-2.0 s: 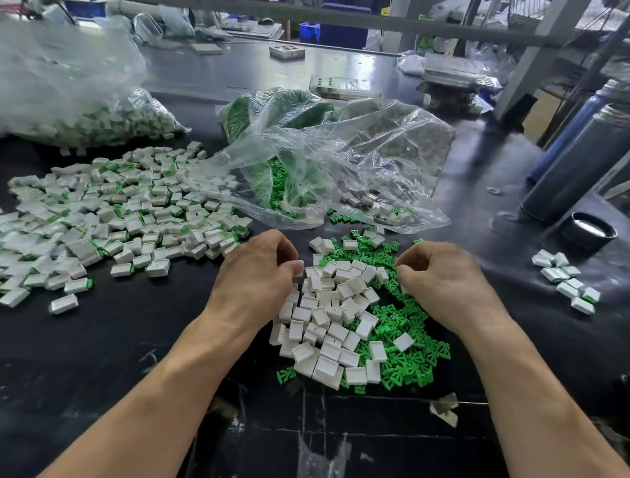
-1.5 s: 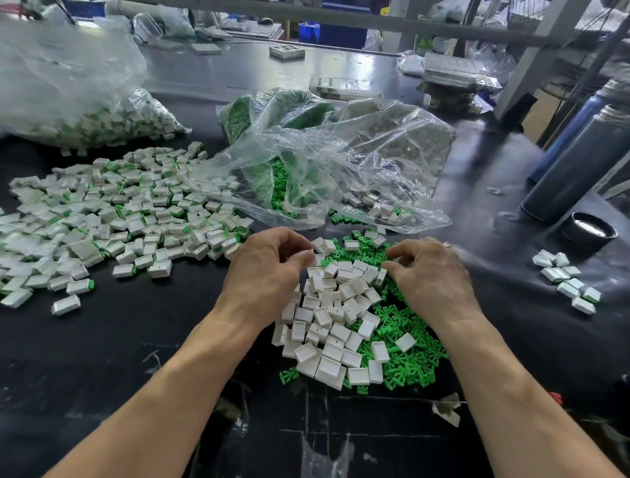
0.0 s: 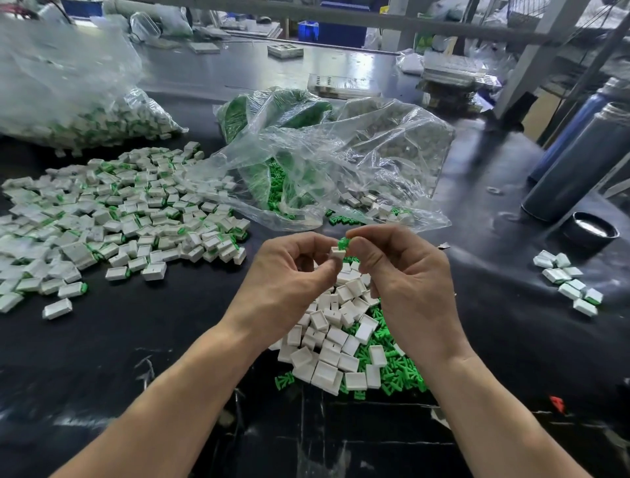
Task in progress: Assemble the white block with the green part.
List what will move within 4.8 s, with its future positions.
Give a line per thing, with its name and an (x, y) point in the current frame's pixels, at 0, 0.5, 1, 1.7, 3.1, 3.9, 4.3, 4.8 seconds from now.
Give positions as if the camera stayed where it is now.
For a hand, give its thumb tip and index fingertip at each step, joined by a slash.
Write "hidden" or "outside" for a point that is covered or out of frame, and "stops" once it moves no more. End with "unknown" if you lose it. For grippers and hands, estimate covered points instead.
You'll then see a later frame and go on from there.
white plastic block: (337, 254) (333, 249) (331, 248) (333, 264) (359, 266) (358, 266) (355, 267) (340, 249)
green plastic clip: (344, 243) (344, 247) (343, 248) hidden (366, 262) (363, 262) (360, 263) (348, 252)
left hand: (344, 258)/(350, 255) (342, 255)/(343, 249) (336, 254)/(334, 248) (328, 269)/(334, 268) (362, 269)/(364, 268) (366, 270)/(364, 271) (362, 270)/(361, 271) (344, 256)/(340, 252)
right hand: (352, 243)/(351, 237) (351, 249)/(348, 244) (349, 247)/(349, 250) (341, 263)/(343, 263) (373, 238)/(354, 290) (372, 248)/(342, 284) (370, 250)/(334, 290) (366, 235)/(354, 250)

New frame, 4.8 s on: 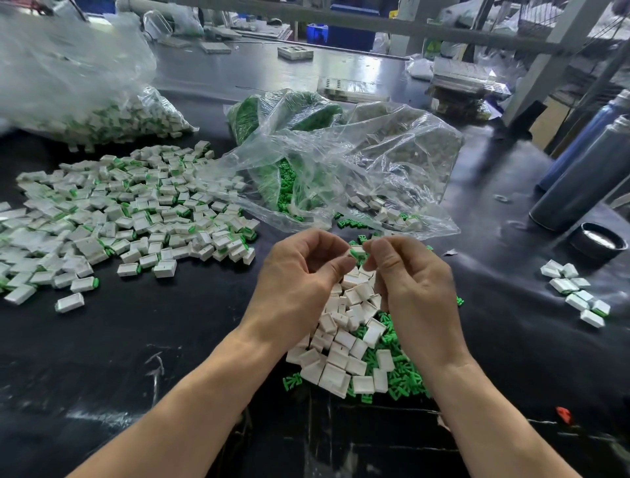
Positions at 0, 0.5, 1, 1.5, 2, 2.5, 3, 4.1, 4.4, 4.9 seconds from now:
white plastic block: (351, 253) (345, 264) (345, 262) (346, 260) (294, 241) (252, 226) hidden hidden hidden hidden
white plastic block: hidden hidden hidden hidden hidden hidden hidden hidden (322, 279) (331, 256)
left hand: (354, 260)/(351, 256) (339, 267)/(345, 261) (328, 261)/(339, 251) (333, 264)/(347, 255) (338, 261)/(333, 247) (249, 229)/(243, 218) (270, 244)/(264, 244) (302, 260)/(312, 261) (328, 274)/(323, 270) (342, 265)/(337, 248)
right hand: (378, 240)/(364, 255) (349, 266)/(349, 262) (368, 253)/(372, 251) (347, 269)/(353, 265) (369, 248)/(367, 262) (388, 244)/(386, 262) (412, 254)/(410, 261) (379, 270)/(375, 260) (380, 260)/(382, 258) (389, 236)/(377, 250)

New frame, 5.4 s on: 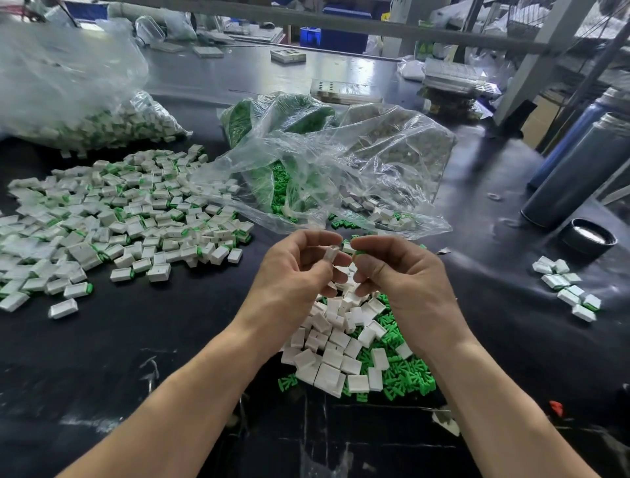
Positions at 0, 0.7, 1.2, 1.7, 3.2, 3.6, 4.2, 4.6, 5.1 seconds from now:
white plastic block: (331, 254) (345, 261) (343, 262) (344, 260) (348, 265) (348, 253) (361, 264) stops
green plastic clip: (354, 255) (353, 257) (351, 259) (349, 258) (356, 260) (356, 251) (368, 261) stops
left hand: (335, 255)/(340, 242) (348, 265)/(349, 255) (347, 264)/(350, 256) (347, 261)/(348, 253) (342, 270)/(351, 258) (345, 254)/(352, 250) (362, 267)/(363, 269) (368, 270)/(372, 272) (366, 271)/(370, 272)
right hand: (356, 261)/(353, 247) (360, 257)/(357, 251) (357, 259)/(353, 256) (355, 256)/(354, 260) (355, 263)/(353, 277) (375, 231)/(342, 263) (374, 233)/(338, 284) (375, 243)/(328, 263) (382, 249)/(335, 268)

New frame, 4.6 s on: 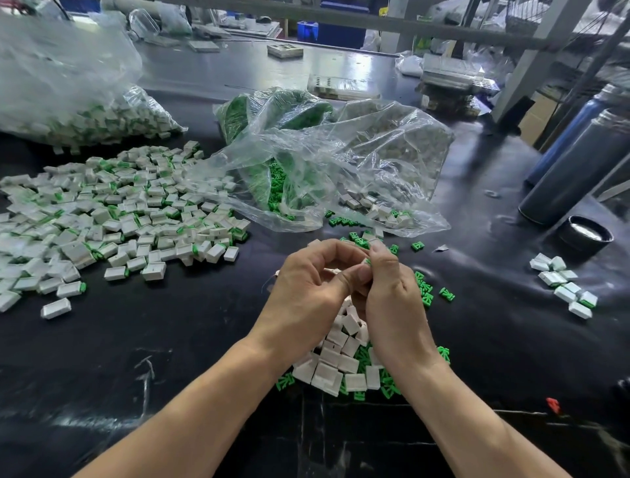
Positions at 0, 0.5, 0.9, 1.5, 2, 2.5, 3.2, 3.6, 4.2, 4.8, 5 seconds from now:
white plastic block: (362, 264) (359, 266) (357, 266) (357, 258) (341, 253) hidden hidden hidden hidden hidden hidden
green plastic clip: (368, 261) (364, 263) (362, 263) (364, 256) (345, 252) hidden hidden hidden hidden hidden hidden
left hand: (365, 268)/(369, 271) (364, 269)/(367, 270) (361, 269)/(367, 271) (362, 263)/(361, 258) (344, 260)/(347, 251) (332, 257)/(334, 248) (286, 253)/(292, 250) (304, 266)/(301, 262) (316, 258)/(311, 250) (327, 246)/(328, 231) (326, 239)/(324, 232)
right hand: (373, 241)/(325, 261) (380, 247)/(332, 266) (377, 248)/(331, 263) (382, 231)/(349, 284) (349, 253)/(347, 254) (363, 242)/(359, 253) (385, 251)/(383, 261) (390, 263)/(388, 264) (383, 270)/(387, 275) (386, 241)/(387, 246) (365, 248)/(362, 241)

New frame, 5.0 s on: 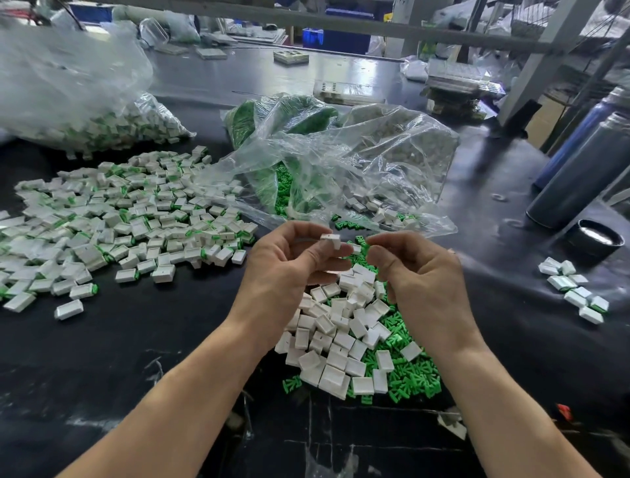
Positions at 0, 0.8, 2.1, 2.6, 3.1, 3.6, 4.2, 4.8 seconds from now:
white plastic block: (331, 240) (345, 256) (346, 261) (361, 253) (369, 261) (376, 265) (371, 266) (353, 256)
green plastic clip: hidden (352, 251) hidden (370, 252) (376, 259) (384, 261) (376, 264) (360, 254)
left hand: (333, 242)/(331, 236) (354, 259)/(349, 257) (345, 269)/(347, 263) (362, 258)/(360, 255) (374, 265)/(370, 258) (382, 271)/(376, 262) (380, 269)/(377, 267) (361, 260)/(358, 257)
right hand: (372, 251)/(369, 244) (356, 256)/(354, 245) (356, 266)/(353, 263) (385, 231)/(337, 286) (383, 234)/(341, 273) (383, 237)/(346, 274) (386, 247)/(341, 256) (406, 232)/(381, 295)

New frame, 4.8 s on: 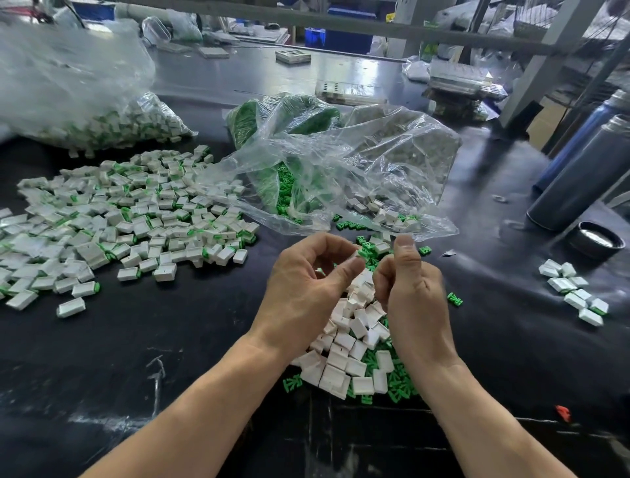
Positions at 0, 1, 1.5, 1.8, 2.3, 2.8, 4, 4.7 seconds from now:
white plastic block: (354, 256) hidden hidden hidden (258, 270) stops
white plastic block: hidden hidden hidden (331, 251) (345, 260) (343, 262) (343, 274) (345, 282)
green plastic clip: hidden hidden hidden hidden (357, 256) (352, 259) (347, 271) (349, 277)
left hand: (362, 261)/(359, 257) (313, 264)/(308, 259) (322, 256)/(317, 252) (337, 258)/(335, 248) (347, 265)/(353, 251) (348, 266)/(355, 251) (333, 281)/(345, 274) (335, 284)/(346, 280)
right hand: (407, 233)/(382, 296) (400, 246)/(399, 279) (386, 279)/(389, 279) (390, 267)/(395, 270) (360, 259)/(366, 249) (356, 263)/(358, 253) (351, 275)/(350, 277) (353, 281)/(349, 284)

